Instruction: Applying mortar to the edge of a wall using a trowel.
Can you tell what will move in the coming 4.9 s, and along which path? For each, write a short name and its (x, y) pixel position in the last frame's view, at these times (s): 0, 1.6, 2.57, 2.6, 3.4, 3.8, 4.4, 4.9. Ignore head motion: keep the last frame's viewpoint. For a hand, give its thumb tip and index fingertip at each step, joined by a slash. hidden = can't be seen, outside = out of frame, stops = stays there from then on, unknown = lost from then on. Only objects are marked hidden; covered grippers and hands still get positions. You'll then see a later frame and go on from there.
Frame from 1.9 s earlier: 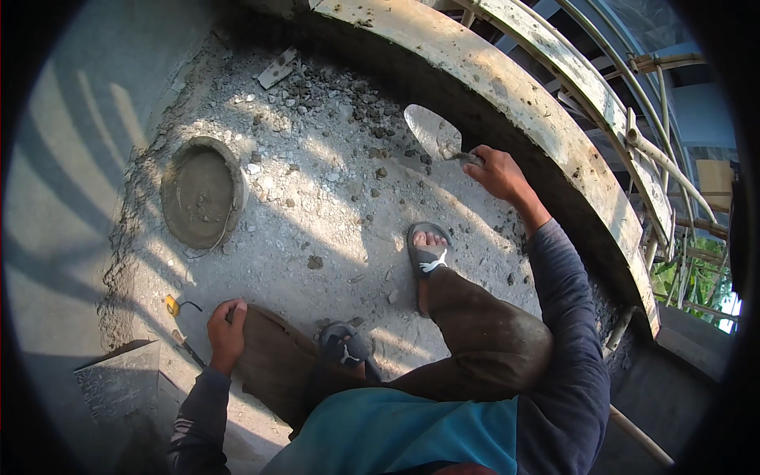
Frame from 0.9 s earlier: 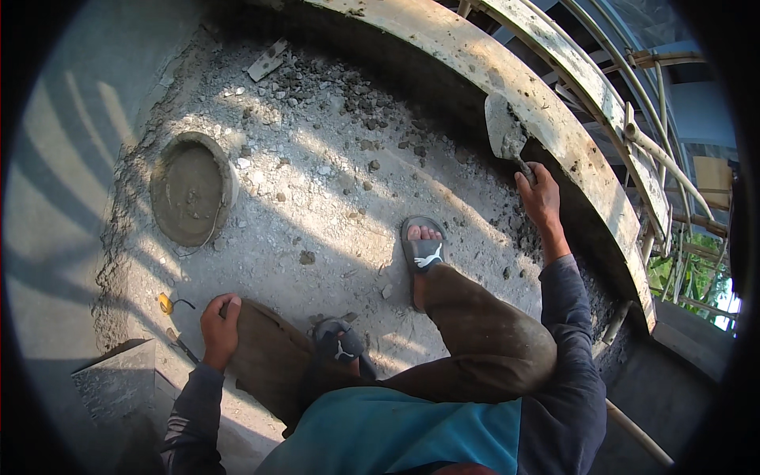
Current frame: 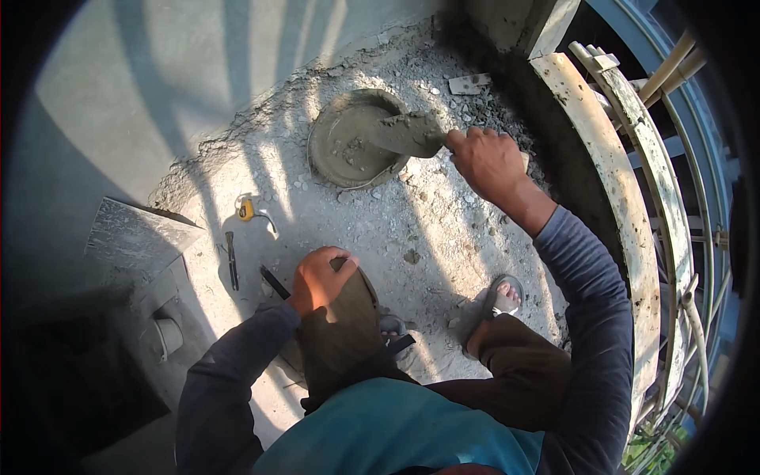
metal mortar trowel: (412, 135) (511, 264) (566, 228) (567, 227) (518, 235) (553, 176) (547, 181) (566, 170)
left hand: (354, 259)/(346, 254) (347, 242)/(343, 239) (337, 241)/(333, 240) (338, 241)/(333, 240) (342, 243)/(338, 240) (335, 248)/(330, 246) (330, 249)/(326, 246) (326, 251)/(322, 249)
right hand: (461, 153)/(463, 142) (535, 294)/(539, 286) (572, 250)/(578, 248) (573, 250)/(579, 248) (539, 270)/(546, 259) (573, 202)/(574, 214) (554, 212)/(563, 208) (571, 197)/(576, 196)

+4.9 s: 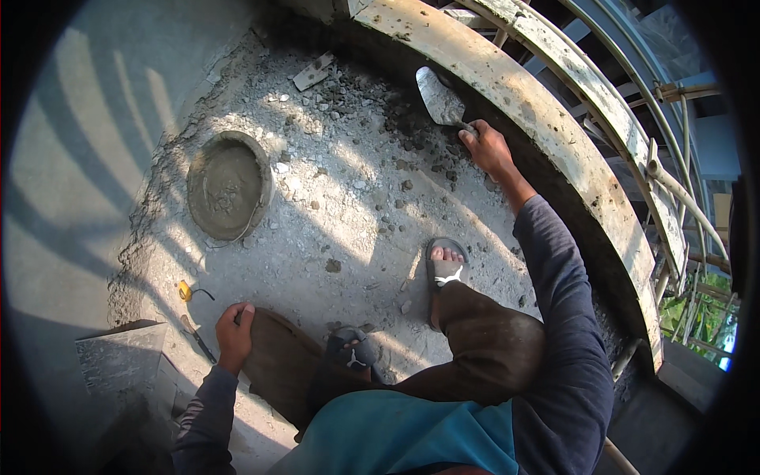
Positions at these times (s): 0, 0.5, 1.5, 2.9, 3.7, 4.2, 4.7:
metal mortar trowel: (445, 104) (438, 157) (396, 229) (374, 58) (498, 142) (561, 202) (446, 240)
left hand: (249, 305)/(247, 303) (256, 299)/(254, 297) (250, 302)/(249, 301) (249, 303)/(247, 304) (257, 283)/(257, 283) (268, 275)/(267, 274) (215, 239)/(220, 256)
right hand: (462, 130)/(470, 124) (467, 188)/(476, 175) (429, 240)/(429, 230) (386, 81)/(398, 79) (504, 175)/(510, 171) (555, 232)/(561, 231) (480, 262)/(480, 263)

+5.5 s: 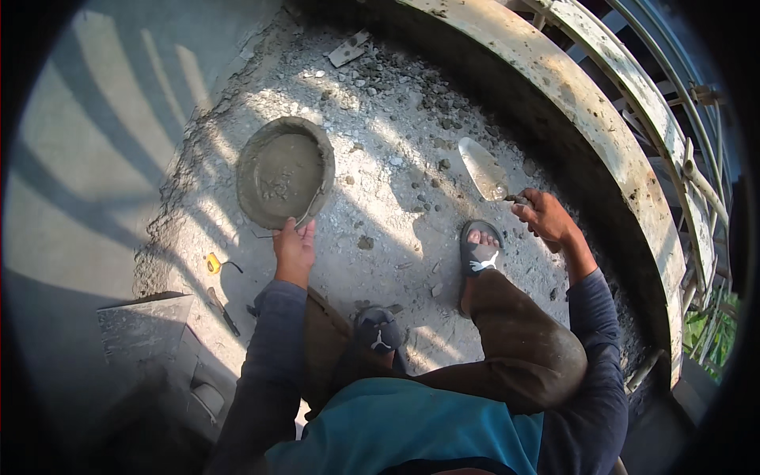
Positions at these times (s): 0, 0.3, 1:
metal mortar trowel: (489, 177) (425, 161) (363, 209)
round mortar bucket with wire handle: (285, 173) (330, 222) (351, 239)
left hand: (288, 214)/(287, 213) (340, 270)/(328, 264) (348, 269)/(329, 259)
right hand: (516, 206)/(520, 206) (474, 184)/(480, 167) (390, 211)/(394, 205)

